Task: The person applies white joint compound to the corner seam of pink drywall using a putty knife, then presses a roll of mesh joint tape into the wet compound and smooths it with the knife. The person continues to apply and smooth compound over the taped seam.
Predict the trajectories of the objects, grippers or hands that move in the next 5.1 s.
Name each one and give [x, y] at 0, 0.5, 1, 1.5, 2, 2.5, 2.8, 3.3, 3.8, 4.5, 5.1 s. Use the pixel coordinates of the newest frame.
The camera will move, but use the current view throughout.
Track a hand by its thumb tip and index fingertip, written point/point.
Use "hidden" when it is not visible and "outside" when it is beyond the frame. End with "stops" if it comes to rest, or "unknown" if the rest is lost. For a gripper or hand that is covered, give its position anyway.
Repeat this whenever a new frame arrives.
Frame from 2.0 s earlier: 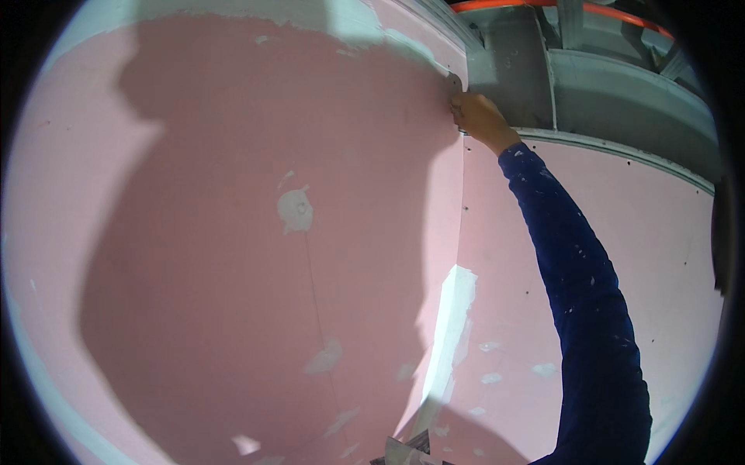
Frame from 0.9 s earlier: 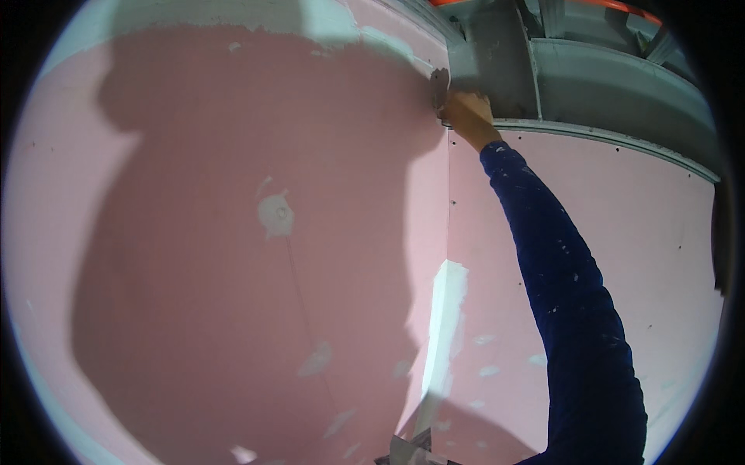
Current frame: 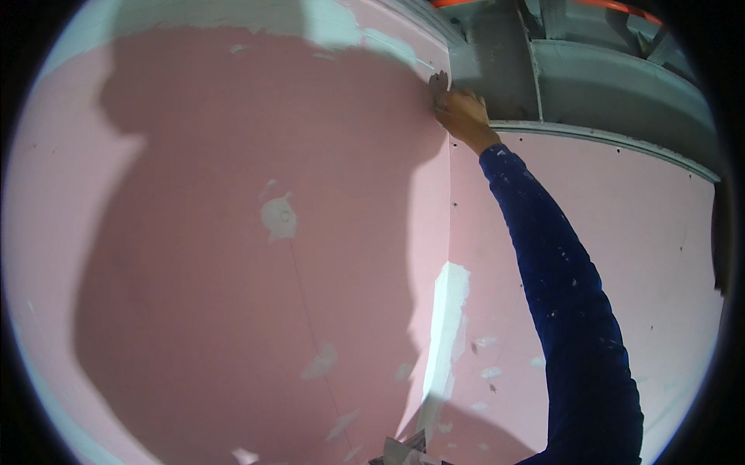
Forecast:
wide putty knife with handle: [403, 455] [403, 457] [399, 464] [396, 453] [447, 422] [416, 417] [421, 418] [390, 421] [388, 408] [392, 418] [393, 418]
dark rectangular scraper blade: [414, 445] [414, 448] [411, 455] [410, 441] [459, 415] [493, 417] [476, 429] [502, 340] [474, 80] [456, 73] [447, 79]
left hand: outside outside outside outside/[393, 464] [451, 454]/[444, 437] [410, 456]/[397, 442] [415, 459]/[404, 440] [376, 462]/[360, 445] [357, 441]/[347, 412] [360, 448]/[361, 420] [358, 453]/[356, 421]
right hand: [441, 105]/[443, 100] [458, 156]/[461, 159] [442, 118]/[441, 106] [476, 365]/[467, 362] [460, 425]/[445, 414] [494, 433]/[481, 417] [494, 441]/[466, 439] [506, 360]/[496, 341] [477, 88]/[477, 93] [459, 73]/[456, 73] [435, 80]/[436, 82]

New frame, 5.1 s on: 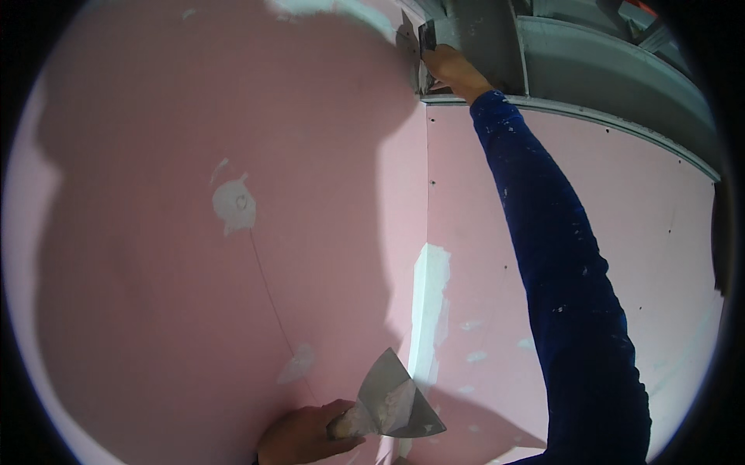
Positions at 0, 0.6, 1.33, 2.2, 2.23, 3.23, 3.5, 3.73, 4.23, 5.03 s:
wide putty knife with handle: [392, 403] [394, 401] [408, 396] [404, 438] [404, 439] [396, 442] [395, 441] [389, 441] stops
dark rectangular scraper blade: [428, 56] [429, 54] [445, 293] [399, 412] [397, 413] [391, 415] [392, 414] [391, 413] [381, 419] [385, 416]
left hand: [361, 445]/[353, 411] [368, 441]/[351, 410] [419, 437]/[399, 397] [415, 464]/[398, 443] outside/[396, 443] outside/[396, 450] outside/[396, 451] outside/[390, 450] outside/[384, 457] outside/[390, 452]
right hand: [416, 56]/[417, 59] [417, 63]/[419, 57] [453, 296]/[440, 300] [418, 110]/[417, 101] [419, 109]/[418, 100] [417, 99]/[418, 94] [417, 96]/[421, 95] [415, 96]/[419, 100] [415, 98]/[416, 101] [418, 102]/[419, 92]

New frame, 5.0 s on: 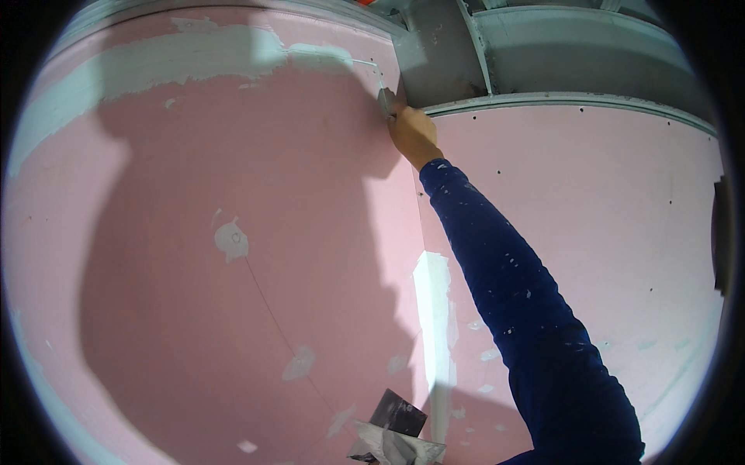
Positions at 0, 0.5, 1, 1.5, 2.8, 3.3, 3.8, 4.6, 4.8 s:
left hand: outside/[400, 454] outside/[397, 455] outside/[396, 453] outside/[387, 455] outside/[390, 454] outside/[391, 454] outside/[391, 454] outside/[388, 447] outside/[385, 449]
right hand: [393, 118]/[394, 107] [393, 115]/[397, 116] [400, 123]/[401, 120] [407, 126]/[407, 123] [415, 117]/[420, 120] [412, 133]/[413, 126] [397, 119]/[398, 117] [394, 115]/[404, 119] [394, 111]/[404, 121]

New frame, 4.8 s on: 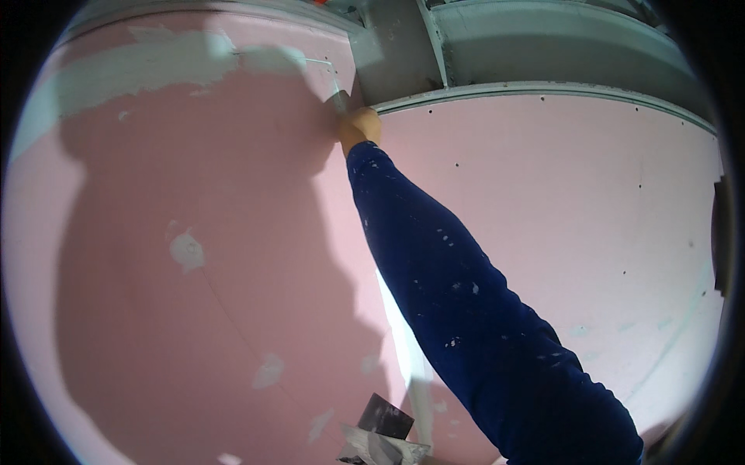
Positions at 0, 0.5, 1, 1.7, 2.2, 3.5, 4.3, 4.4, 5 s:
wide putty knife with handle: [380, 449] [382, 446] [394, 433] [404, 428] [406, 425] [387, 408] [404, 411] stops
dark rectangular scraper blade: [380, 424] [381, 423] [396, 410] [469, 366] [453, 419] [422, 339] [375, 401] stops
left hand: outside/[384, 455] outside/[382, 457] [404, 457]/[384, 435] [409, 462]/[395, 449] [401, 460]/[389, 440] [376, 446]/[372, 421] [390, 447]/[387, 428] stops
right hand: [344, 110]/[354, 120] [382, 160]/[378, 166] [434, 432]/[420, 423] [482, 368]/[472, 360] [480, 428]/[437, 432] [439, 345]/[425, 337] [390, 187]/[382, 159] [389, 186]/[379, 158] [391, 180]/[381, 156]

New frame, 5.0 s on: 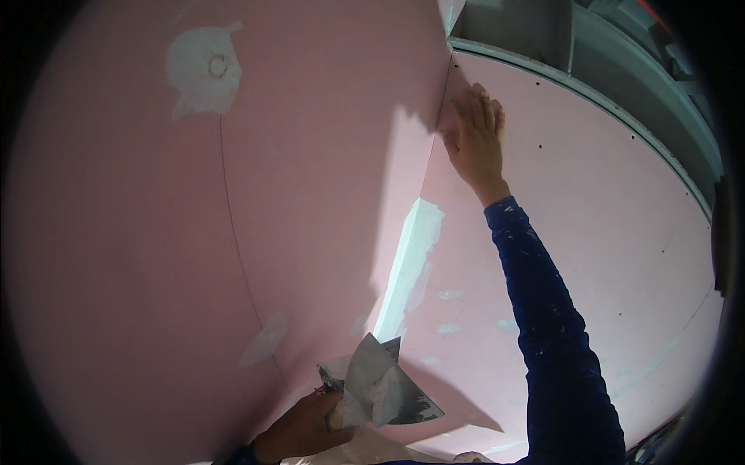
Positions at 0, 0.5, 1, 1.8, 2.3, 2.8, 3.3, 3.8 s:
wide putty knife with handle: [381, 388] [382, 387] [382, 386] [371, 380] [380, 387] [335, 391] [348, 393] [339, 386]
dark rectangular scraper blade: [349, 370] [352, 368] [350, 373] [385, 359] [434, 329] [489, 36] [447, 13] [464, 23]
left hand: [360, 430]/[352, 403] [354, 426]/[359, 396] [355, 423]/[353, 397] [360, 428]/[359, 403] [367, 444]/[360, 415] [312, 444]/[308, 411] [319, 448]/[319, 405] [309, 437]/[308, 407]
right hand: [452, 127]/[455, 98] [458, 104]/[456, 81] [460, 91]/[457, 70] [464, 284]/[452, 275] [434, 341]/[412, 323] [489, 38]/[481, 45] [438, 29]/[440, 30] [467, 21]/[463, 31]

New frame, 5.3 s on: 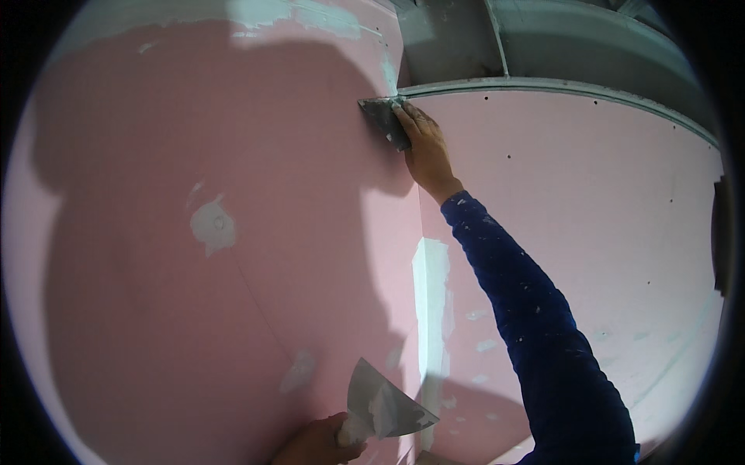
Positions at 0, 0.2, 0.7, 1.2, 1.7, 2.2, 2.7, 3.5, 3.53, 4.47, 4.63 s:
wide putty knife with handle: [381, 406] [382, 408] [382, 403] [386, 403] [382, 402] [396, 391] [397, 412] [393, 417] [394, 418] [354, 389] [362, 385]
dark rectangular scraper blade: [388, 120] [386, 119] [398, 130] [411, 86] [407, 83] [453, 361] [447, 407] [459, 391] [450, 392] [394, 63] [378, 67]
left hand: [365, 443]/[362, 424] [365, 442]/[359, 427] [363, 438]/[360, 419] [373, 441]/[362, 425] [368, 442]/[358, 424] [390, 433]/[383, 415] [386, 448]/[382, 430] [373, 459]/[369, 441] [373, 459]/[368, 440] [330, 420]/[333, 400] [332, 420]/[334, 398]
right hand: [412, 137]/[399, 106] [406, 136]/[399, 104] [415, 143]/[407, 119] [413, 89]/[419, 96] [415, 91]/[420, 99] [467, 377]/[453, 359] [454, 422]/[435, 401] [466, 425]/[439, 424] [464, 426]/[437, 426] [380, 49]/[390, 53] [362, 58]/[374, 63]

